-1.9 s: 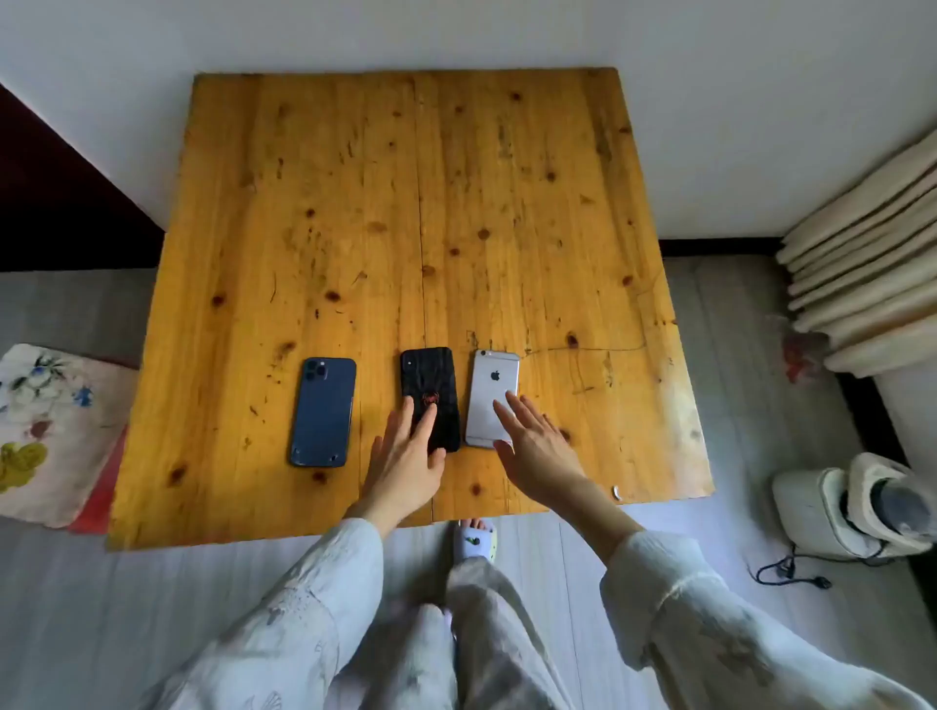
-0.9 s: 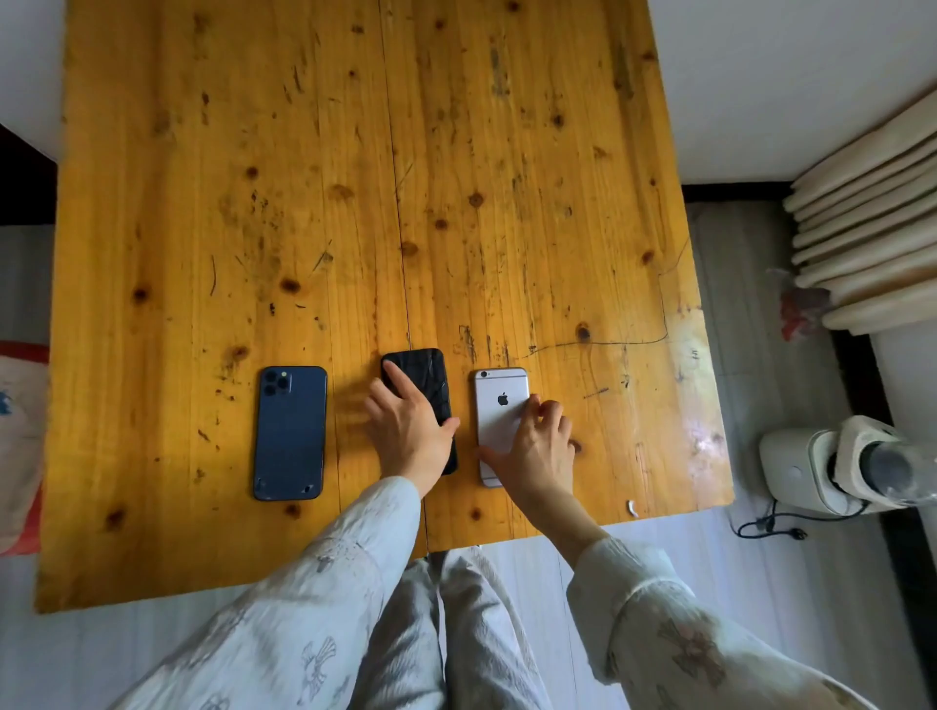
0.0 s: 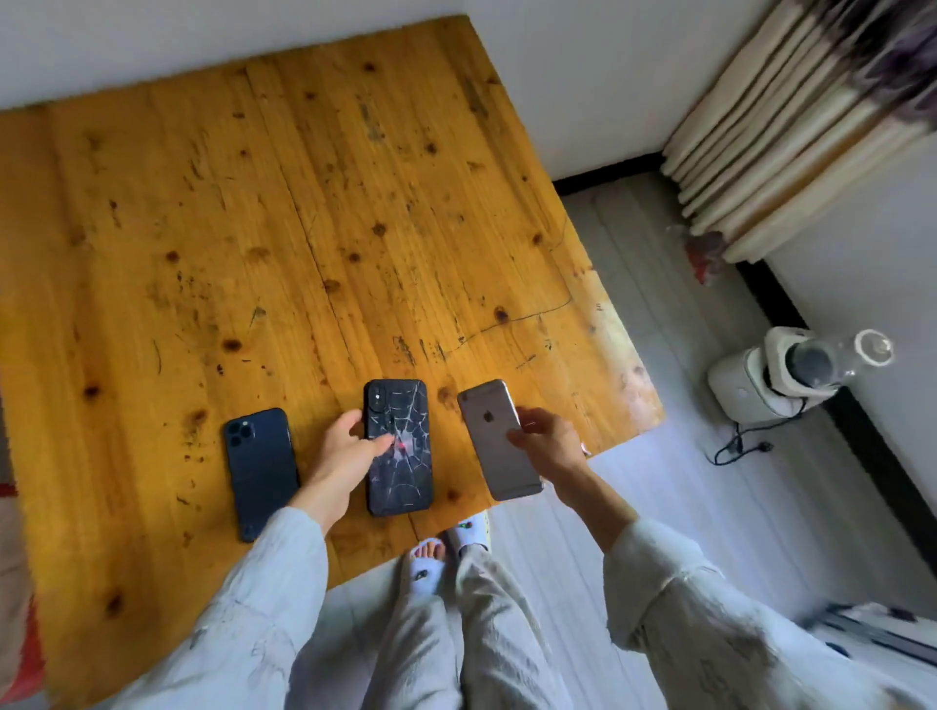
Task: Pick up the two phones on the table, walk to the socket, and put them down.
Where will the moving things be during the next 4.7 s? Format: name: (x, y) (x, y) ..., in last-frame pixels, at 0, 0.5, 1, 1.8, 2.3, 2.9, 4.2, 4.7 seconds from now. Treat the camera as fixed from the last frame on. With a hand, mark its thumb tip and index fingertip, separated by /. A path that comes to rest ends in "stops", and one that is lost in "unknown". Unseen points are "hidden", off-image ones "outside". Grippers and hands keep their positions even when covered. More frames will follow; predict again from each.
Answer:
black phone with spider case: (398, 447) (790, 565) outside hidden hidden hidden outside hidden
silver iPhone: (499, 439) outside outside hidden hidden hidden hidden hidden
left hand: (390, 432)/(365, 406) (810, 556)/(808, 503) outside unknown
right hand: (512, 435)/(507, 426) outside outside unknown

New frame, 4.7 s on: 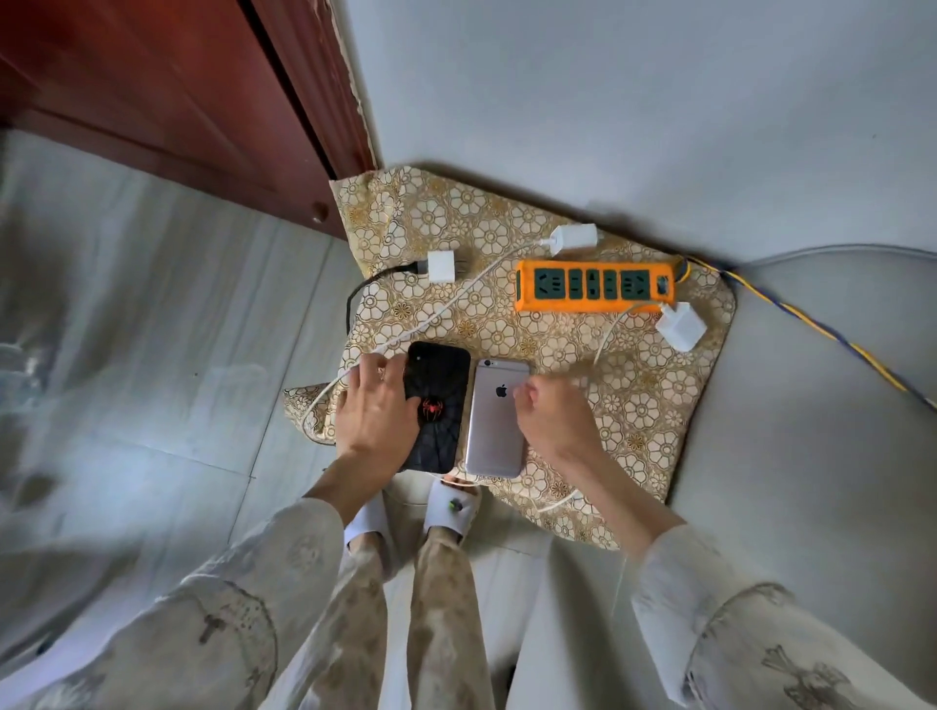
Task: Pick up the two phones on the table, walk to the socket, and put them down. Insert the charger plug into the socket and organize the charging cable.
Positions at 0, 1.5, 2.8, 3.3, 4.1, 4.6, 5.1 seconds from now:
small white charger plug: (441, 266) (564, 268) (558, 277) hidden hidden (569, 298) (569, 298)
black multi-head charging cable: (356, 291) (441, 248) (443, 274) (433, 269) (402, 334) (312, 329) (309, 397)
left hand: (414, 394)/(399, 347) (419, 392)/(376, 303) (420, 390)/(374, 304) (421, 388)/(374, 303) (311, 380)/(312, 382) (179, 428)/(186, 433) outside
right hand: (518, 387)/(519, 400) (560, 290)/(559, 246) (558, 298)/(555, 258) (488, 304)/(499, 233) (415, 267)/(419, 314) (295, 366)/(286, 407) (355, 562)/(422, 565)

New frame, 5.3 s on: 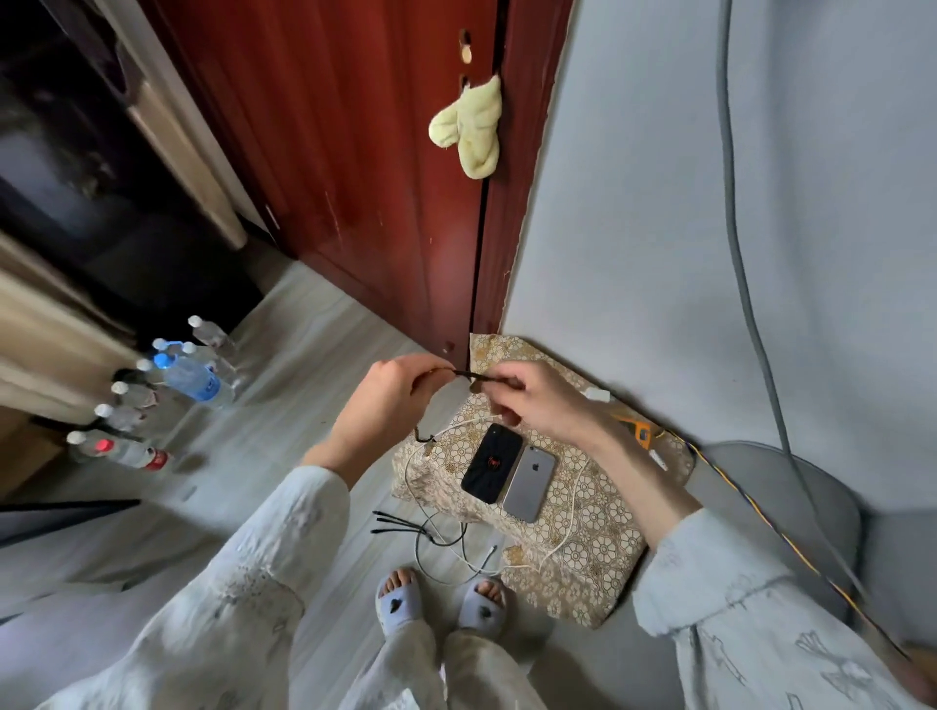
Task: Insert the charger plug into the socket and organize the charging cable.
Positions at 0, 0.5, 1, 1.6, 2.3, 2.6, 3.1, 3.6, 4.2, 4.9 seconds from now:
black multi-head charging cable: (468, 375) (489, 366) (445, 308) (470, 293) (494, 203) (476, 217) (490, 226) (465, 242) (448, 274) (457, 234)
left hand: (448, 368)/(453, 367) (400, 395)/(410, 391) (429, 348)/(436, 348) (397, 292)/(414, 290) (422, 337)/(430, 357) (403, 236)/(418, 246) (435, 332)/(440, 345) (426, 238)/(434, 258) (354, 276)/(365, 275) (364, 364)/(365, 390)
right hand: (480, 386)/(472, 397) (571, 332)/(557, 372) (474, 303)/(455, 323) (539, 324)/(507, 328) (546, 183)/(525, 207) (526, 246)/(511, 264) (529, 188)/(502, 219) (497, 255)/(479, 289) (514, 332)/(495, 360) (536, 199)/(509, 225)

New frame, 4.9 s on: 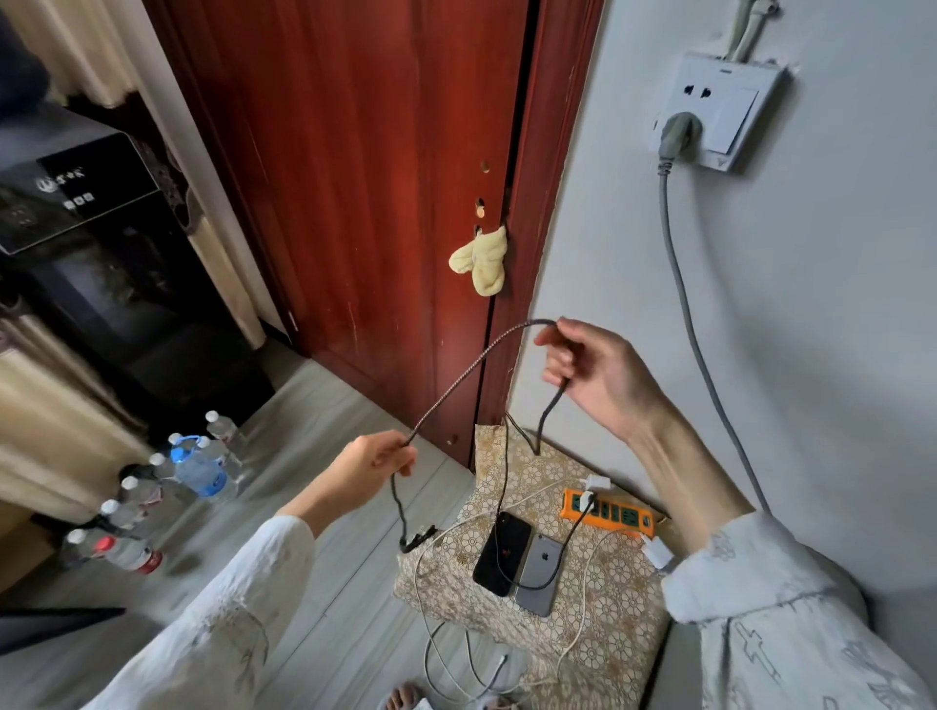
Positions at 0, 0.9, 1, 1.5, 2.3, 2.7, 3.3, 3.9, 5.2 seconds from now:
black multi-head charging cable: (490, 347) (469, 399) (461, 413) (455, 437) (432, 504) (452, 484) (463, 483) (451, 482) (480, 488)
left hand: (409, 448)/(411, 470) (382, 449)/(387, 461) (398, 436)/(404, 441) (372, 444)/(368, 461) (432, 455)/(423, 433) (446, 517)/(450, 494) (443, 386)/(459, 389) (441, 411)/(448, 410) (401, 520)/(407, 525)
right hand: (549, 325)/(532, 343) (533, 415)/(519, 434) (509, 429)/(498, 451) (518, 455)/(511, 467) (482, 415)/(466, 437) (489, 386)/(487, 393) (451, 448)/(443, 452) (445, 452)/(437, 448) (502, 535)/(502, 538)

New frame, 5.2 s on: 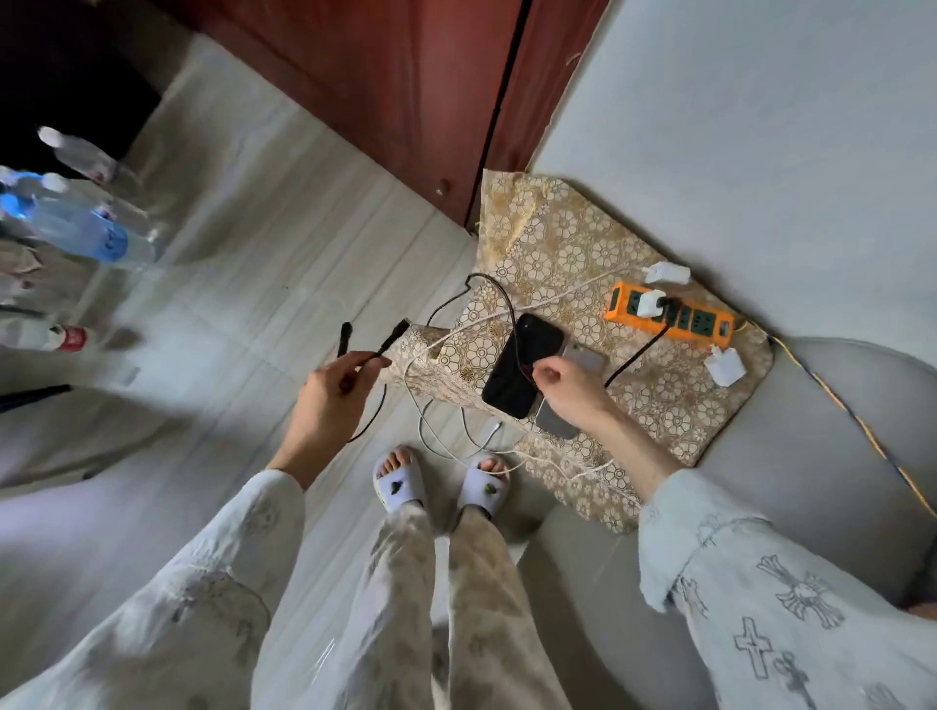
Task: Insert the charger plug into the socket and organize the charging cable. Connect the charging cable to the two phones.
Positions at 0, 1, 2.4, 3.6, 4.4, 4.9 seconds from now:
black phone with spider case: (520, 365) (520, 365) (587, 311) (494, 376) (479, 405) (505, 376)
black multi-head charging cable: (505, 300) (440, 326) (491, 343) (468, 328) (473, 328) (525, 304)
left hand: (375, 358)/(388, 362) (344, 354)/(359, 360) (403, 392)/(419, 378) (434, 399)/(442, 396) (441, 437)/(439, 441) (423, 395)/(427, 390)
right hand: (535, 368)/(530, 366) (461, 327)/(456, 316) (558, 303)/(609, 305) (493, 351)/(488, 368) (464, 386)/(472, 402) (472, 368)/(550, 358)

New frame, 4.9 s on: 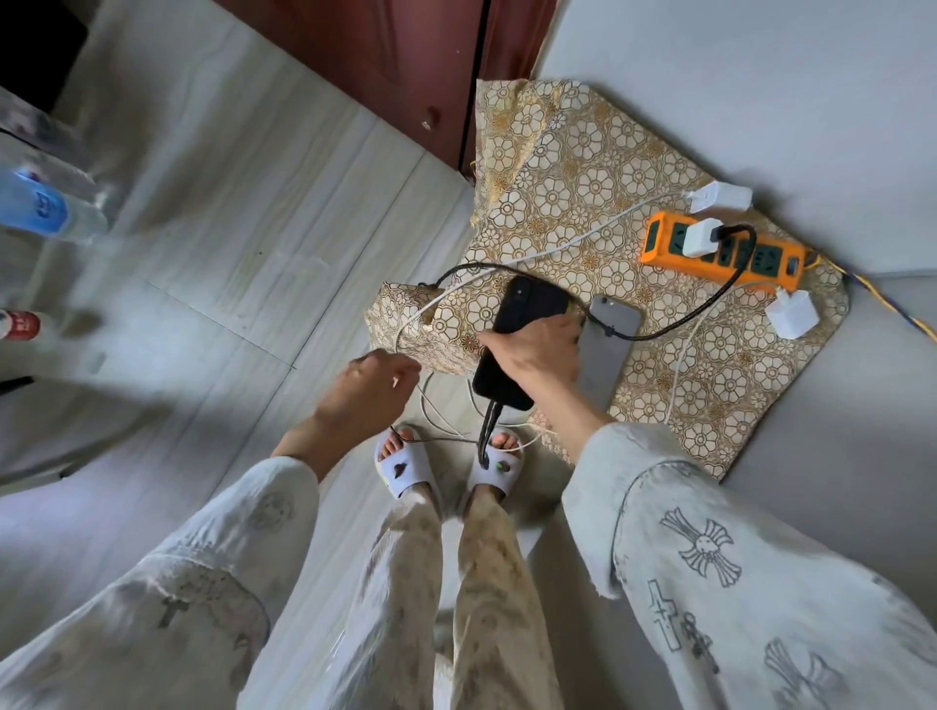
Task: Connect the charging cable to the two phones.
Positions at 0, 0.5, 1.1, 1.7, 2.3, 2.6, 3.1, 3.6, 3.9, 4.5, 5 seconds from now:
black phone with spider case: (518, 340) (534, 313) (542, 312) stops
larger white charger plug: (723, 196) (723, 196) (723, 196) (647, 190) (478, 308) (583, 315) (756, 280) (734, 250) (728, 246) stops
white charging cable: (534, 256) (534, 256) (643, 191) (760, 76) hidden hidden (912, 379) (848, 321) (866, 313) (834, 289) (863, 263)
left hand: (415, 370)/(421, 362) (462, 307)/(482, 253) (530, 254)/(547, 241) (514, 235)/(518, 252) (516, 212)/(510, 259) (592, 273)/(592, 307) (587, 372)/(583, 371) (596, 355)/(593, 352) (585, 368)/(579, 370) (560, 365)/(561, 361) (573, 348)/(572, 335)
right hand: (476, 332)/(574, 314) (532, 286)/(576, 301) (612, 296)/(605, 275) (624, 225)/(644, 220) (454, 303)/(466, 278) (605, 283)/(596, 323) (821, 266)/(801, 275) (785, 238)/(774, 247) (770, 234)/(760, 230) (737, 260)/(746, 224) (737, 265)/(773, 221)

